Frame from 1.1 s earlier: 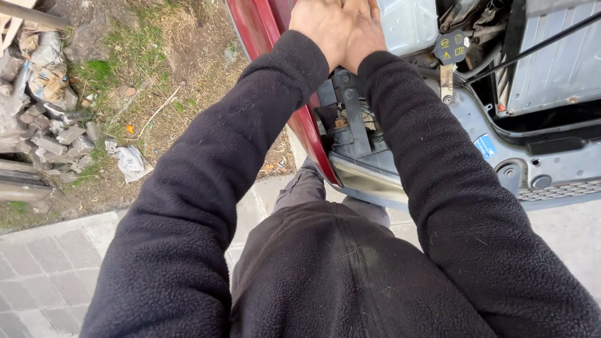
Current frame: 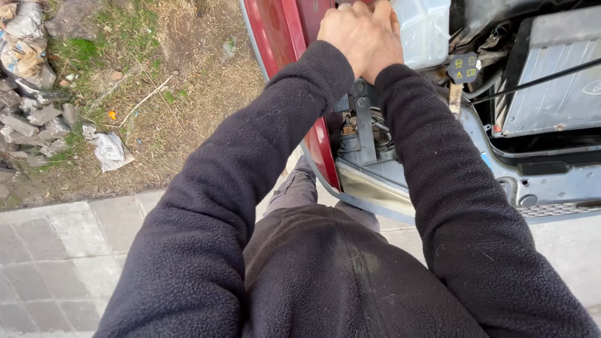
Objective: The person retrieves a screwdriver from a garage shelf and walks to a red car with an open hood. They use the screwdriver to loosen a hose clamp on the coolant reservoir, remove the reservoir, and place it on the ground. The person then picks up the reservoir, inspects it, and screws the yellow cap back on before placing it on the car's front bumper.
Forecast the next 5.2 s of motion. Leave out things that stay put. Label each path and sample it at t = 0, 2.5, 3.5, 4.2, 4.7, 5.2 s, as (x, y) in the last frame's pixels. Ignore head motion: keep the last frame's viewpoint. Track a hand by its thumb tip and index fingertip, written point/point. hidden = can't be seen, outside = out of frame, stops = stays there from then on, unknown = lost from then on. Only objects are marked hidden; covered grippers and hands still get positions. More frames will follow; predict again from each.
translucent white plastic coolant reservoir: (416, 30) (416, 30) (416, 30) (396, 45) (395, 45) (401, 43)
left hand: (366, 36)/(368, 10) (301, 112)/(305, 92) (388, 16)/outside (357, 71)/(358, 20) (372, 63)/(361, 16) (383, 57)/(368, 10)
right hand: (341, 45)/(349, 17) outside (430, 121)/(450, 106) (414, 25)/(427, 18) (411, 23)/(423, 26) (411, 27)/(426, 22)

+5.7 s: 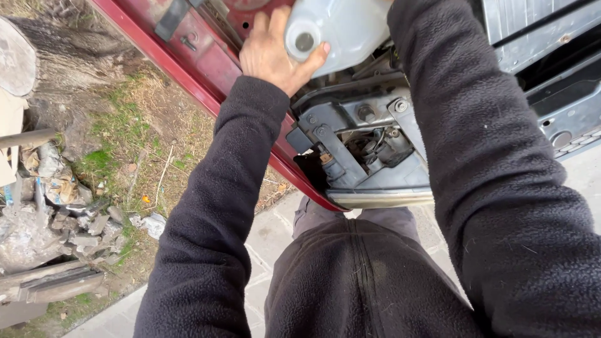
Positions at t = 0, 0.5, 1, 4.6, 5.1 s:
translucent white plastic coolant reservoir: (343, 30) (315, 71) (193, 272) (77, 224) (56, 249)
left hand: (325, 51)/(289, 23) (265, 93)/(233, 30) (171, 306)/(125, 263) (262, 318)/(257, 311) (261, 319)/(256, 312)

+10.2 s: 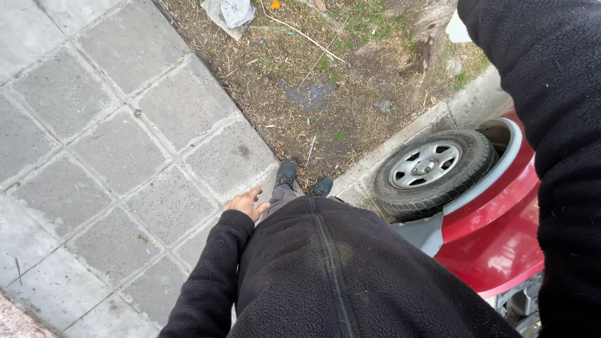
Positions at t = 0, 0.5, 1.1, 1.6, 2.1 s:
translucent white plastic coolant reservoir: hidden hidden (423, 69) (393, 103) (412, 127)
left hand: (269, 205)/(259, 191) (268, 209)/(258, 196) (258, 206)/(249, 191) (311, 146)/(299, 124) (363, 132)/(348, 80)

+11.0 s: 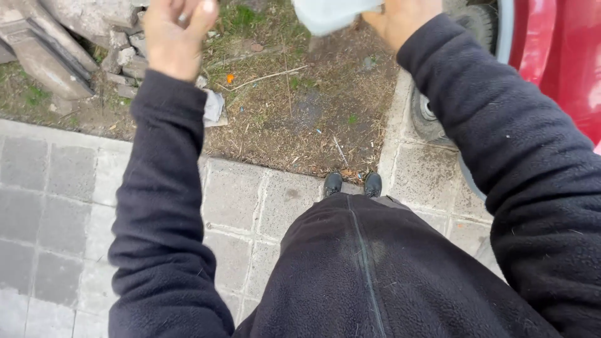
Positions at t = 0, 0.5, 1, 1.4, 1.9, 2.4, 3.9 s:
translucent white plastic coolant reservoir: hidden hidden hidden (356, 65) (468, 208) outside outside
left hand: (213, 8)/outside (246, 162)/(242, 150) (273, 196)/(271, 186) (313, 189)/(311, 178) (379, 203)/(380, 196) (466, 244)/(466, 236) outside

